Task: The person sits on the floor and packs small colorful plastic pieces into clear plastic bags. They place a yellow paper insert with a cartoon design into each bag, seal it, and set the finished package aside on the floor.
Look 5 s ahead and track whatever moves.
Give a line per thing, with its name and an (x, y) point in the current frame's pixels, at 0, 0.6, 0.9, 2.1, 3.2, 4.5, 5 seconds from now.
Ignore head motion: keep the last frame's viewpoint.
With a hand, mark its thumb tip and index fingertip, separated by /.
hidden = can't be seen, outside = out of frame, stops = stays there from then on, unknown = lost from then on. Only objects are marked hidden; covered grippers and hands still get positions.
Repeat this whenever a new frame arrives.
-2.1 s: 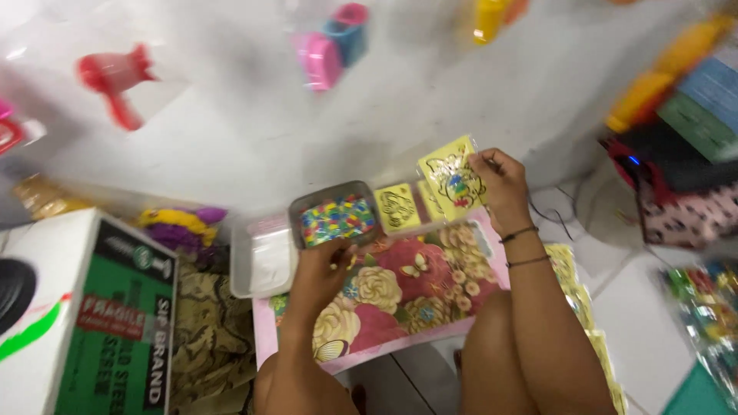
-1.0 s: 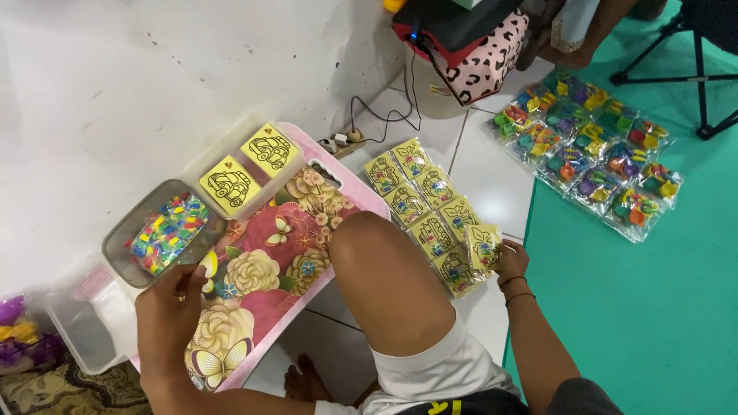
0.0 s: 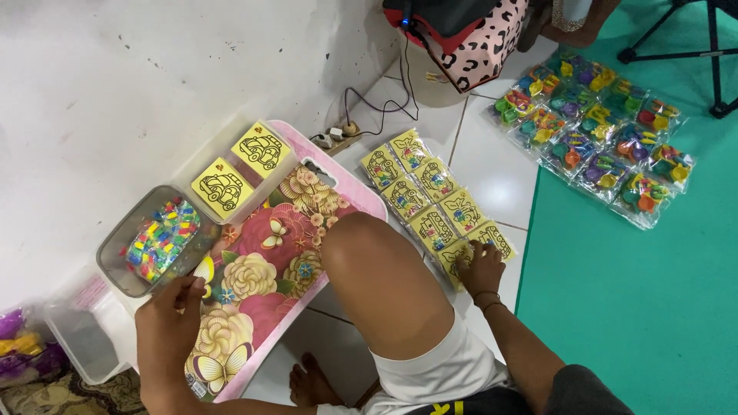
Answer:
clear plastic bag: hidden hidden hidden hidden hidden (111, 300) (107, 283)
left hand: (201, 287)/(192, 282) (196, 288)/(190, 283) (198, 286)/(190, 281) (105, 300)/(111, 297) (125, 329)/(127, 331) (76, 340)/(88, 316) (71, 330)/(36, 303)
right hand: (459, 259)/(472, 243) (450, 271)/(445, 249) (450, 270)/(446, 247) (364, 150)/(360, 117) (234, 299)/(236, 292) (129, 274)/(124, 219) (160, 237)/(159, 233)

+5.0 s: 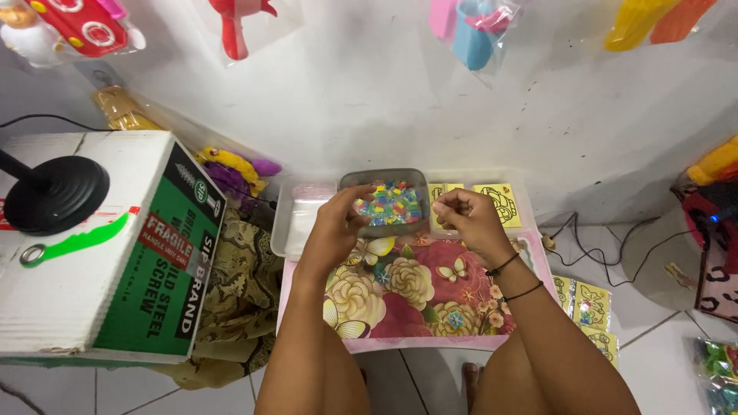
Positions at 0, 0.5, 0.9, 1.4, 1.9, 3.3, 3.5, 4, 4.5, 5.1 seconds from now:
clear plastic bag: (395, 209) (396, 206) (399, 204) (390, 228) (386, 206) (377, 210) (380, 209) (383, 211) (380, 211) (379, 204)
left hand: (366, 219)/(375, 190) (365, 215)/(370, 190) (369, 218)/(376, 192) (381, 229)/(382, 206) (359, 210)/(357, 205) (363, 214)/(362, 210) (362, 214)/(361, 209) (361, 214)/(360, 210) (361, 215)/(360, 211) (358, 211)/(356, 205)
right hand: (437, 208)/(435, 204) (441, 205)/(437, 200) (440, 199)/(430, 206) (425, 211)/(400, 224) (435, 188)/(416, 194) (390, 231)/(407, 231) (390, 231)/(393, 223) (390, 231)/(401, 226) (393, 232)/(404, 233) (388, 223)/(401, 234)

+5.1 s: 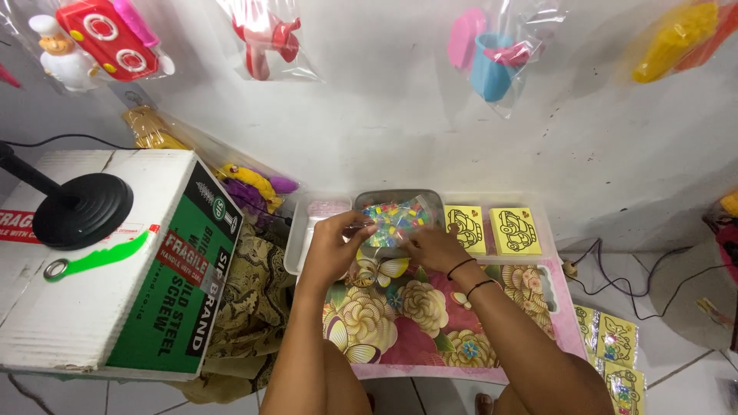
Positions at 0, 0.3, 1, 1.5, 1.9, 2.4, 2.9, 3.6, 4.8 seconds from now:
clear plastic bag: (395, 225) (398, 222) (405, 228) (415, 233) (412, 261) (414, 256) (414, 252) (406, 238) (389, 224)
small bunch of colorful plastic pieces: hidden hidden (456, 218) (453, 233) (434, 251) (423, 253) (418, 253) (419, 249) hidden
left hand: (374, 231)/(373, 225) (374, 230)/(373, 225) (378, 237)/(375, 230) (388, 247)/(389, 238) (395, 261)/(398, 246) (396, 262)/(401, 244) (401, 259)/(402, 246) (398, 241)/(384, 198) (363, 227)/(345, 195)
right hand: (404, 242)/(416, 253) (421, 241)/(418, 242) (458, 220)/(455, 219) (465, 233)/(461, 240) (448, 250)/(444, 245) (442, 254)/(441, 248) (444, 243)/(434, 244) (441, 250)/(434, 235) (449, 223)/(449, 212)

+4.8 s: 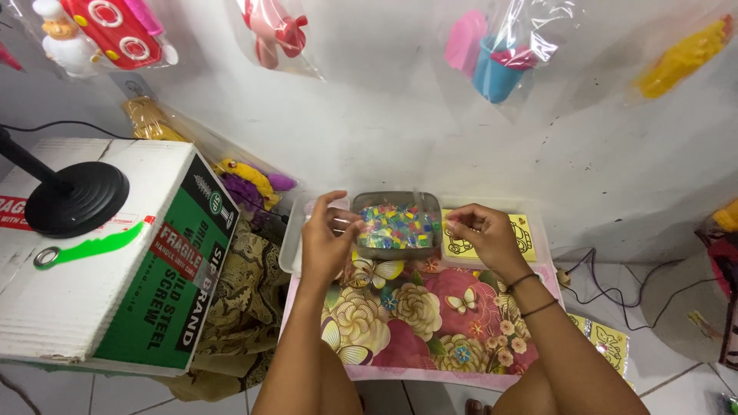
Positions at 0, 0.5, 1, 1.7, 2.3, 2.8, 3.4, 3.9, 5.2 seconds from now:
yellow card with car drawing: (459, 234) (459, 234) (459, 234) (495, 228) (501, 228) (495, 232) (508, 224) (460, 254) (447, 256)
left hand: (363, 227)/(347, 194) (376, 238)/(375, 206) (383, 242)/(387, 213) (386, 244)/(390, 214) (384, 245)/(391, 218) (383, 250)/(392, 223) (375, 243)/(391, 218) (386, 243)/(381, 207) (383, 234)/(374, 208)
right hand: (449, 226)/(449, 215) (455, 232)/(445, 226) (468, 250)/(484, 244) (478, 244)/(490, 241) (485, 233)/(492, 245) (486, 241)/(486, 240) (492, 222)/(488, 214) (462, 222)/(453, 209) (457, 227)/(448, 219)

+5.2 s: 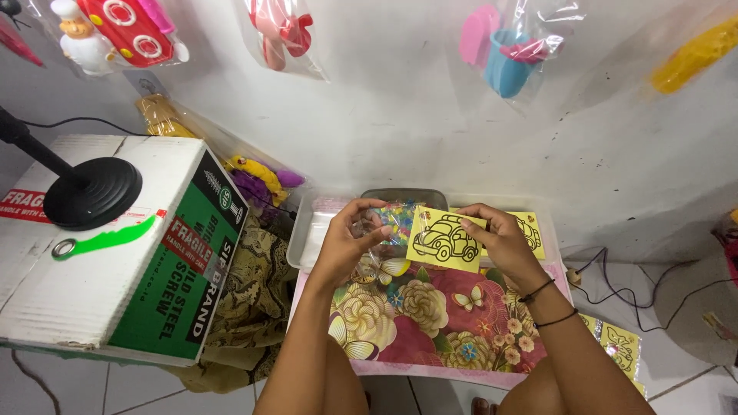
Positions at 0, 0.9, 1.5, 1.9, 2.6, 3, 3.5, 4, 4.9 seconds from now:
clear plastic bag: (394, 227) (422, 248) (428, 251) (429, 248) (425, 251) (437, 240) (438, 240) (429, 245) (392, 203)
yellow card with car drawing: (446, 240) (436, 252) (433, 252) (431, 248) (424, 251) (432, 240) (430, 240) (420, 245) (384, 206)
left hand: (390, 230)/(381, 204) (397, 252)/(404, 216) (401, 259)/(408, 217) (396, 248)/(399, 210) (408, 255)/(407, 210) (397, 243)/(392, 216) (395, 244)/(395, 237) (395, 243)/(400, 227) (358, 210)/(357, 193)
right hand: (466, 224)/(456, 216) (450, 235)/(441, 218) (447, 233)/(445, 224) (452, 229)/(458, 217) (442, 249)/(461, 257) (445, 248)/(459, 243) (451, 246)/(459, 249) (445, 250)/(451, 251) (440, 248)/(428, 230)

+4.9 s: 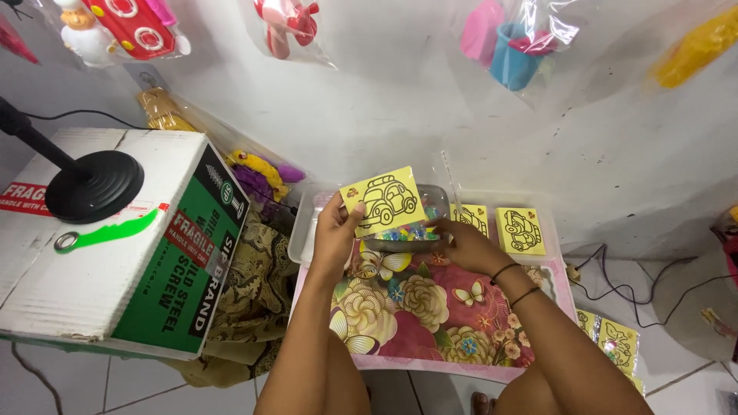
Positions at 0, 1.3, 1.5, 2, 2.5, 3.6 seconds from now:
clear plastic bag: (392, 199) (400, 207) (405, 213) (425, 236) (430, 249) (432, 255)
yellow card with car drawing: (384, 202) (390, 209) (396, 214) (418, 237) (423, 250) (426, 255)
small bunch of colorful plastic pieces: hidden (467, 208) (468, 210) (445, 224) (429, 245) (416, 241)
left hand: (358, 206)/(358, 189) (366, 212)/(369, 194) (370, 217)/(372, 198) (397, 244)/(401, 221) (397, 252)/(405, 234) (414, 263)/(388, 278)
right hand: (440, 244)/(428, 226) (489, 209)/(488, 202) (490, 210)/(488, 203) (466, 225)/(463, 216) (444, 237)/(447, 204) (442, 251)/(440, 245)

